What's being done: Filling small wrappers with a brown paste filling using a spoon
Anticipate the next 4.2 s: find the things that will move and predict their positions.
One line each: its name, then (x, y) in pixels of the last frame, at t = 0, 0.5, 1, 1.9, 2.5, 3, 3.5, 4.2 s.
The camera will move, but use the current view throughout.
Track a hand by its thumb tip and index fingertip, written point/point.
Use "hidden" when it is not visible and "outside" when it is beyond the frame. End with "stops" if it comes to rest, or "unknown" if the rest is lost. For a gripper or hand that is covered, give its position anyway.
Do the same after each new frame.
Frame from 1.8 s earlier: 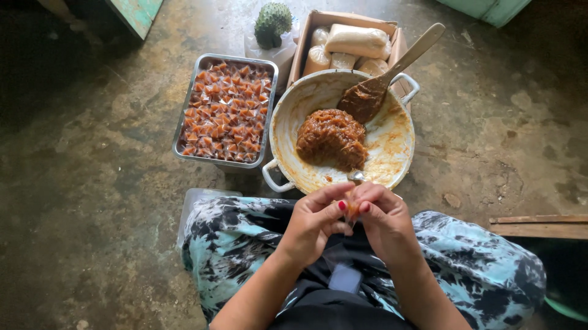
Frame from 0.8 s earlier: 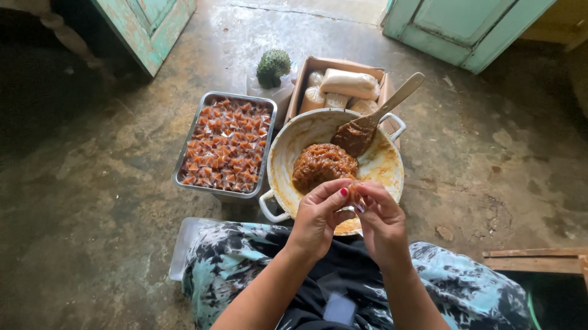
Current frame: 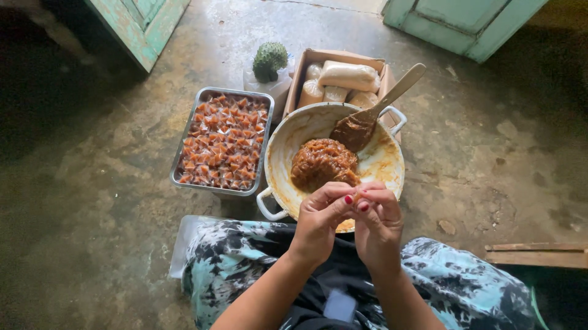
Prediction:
small clear wrapper filled with brown paste: (356, 196) (360, 203) (360, 209) (433, 223) (442, 218) (421, 201) (415, 199) (399, 213)
left hand: (352, 195)/(356, 190) (357, 210)/(355, 205) (348, 202)/(345, 194) (425, 236)/(426, 229) (427, 215)/(434, 209) (414, 205)/(405, 186) (402, 202)/(398, 186) (395, 219)/(395, 211)
right hand: (366, 202)/(365, 193) (366, 213)/(366, 208) (377, 207)/(367, 205) (438, 237)/(436, 232) (471, 227)/(449, 219) (428, 207)/(434, 203) (441, 211)/(432, 196) (406, 217)/(400, 212)

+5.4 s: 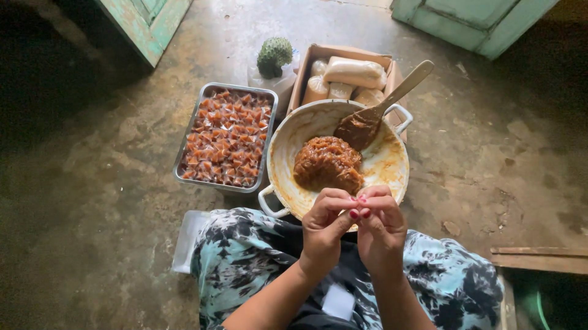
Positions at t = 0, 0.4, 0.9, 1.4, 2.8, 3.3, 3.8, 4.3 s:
small clear wrapper filled with brown paste: (359, 204) (346, 197) (348, 196) (349, 192) hidden hidden hidden hidden
small metal spoon: hidden hidden hidden hidden (368, 209) (351, 193) (325, 176) (325, 177)
left hand: (357, 213)/(356, 206) (344, 204)/(343, 197) (347, 205)/(344, 199) (343, 197)/(345, 193) (208, 221)/(212, 219) (316, 256)/(316, 256) (322, 272)/(317, 271) (322, 275)/(313, 273)
right hand: (367, 214)/(364, 209) (351, 204)/(350, 200) (352, 206)/(352, 203) (358, 198)/(362, 183) (385, 227)/(391, 218) (366, 207)/(356, 198) (339, 195)/(327, 177) (340, 192)/(329, 177)

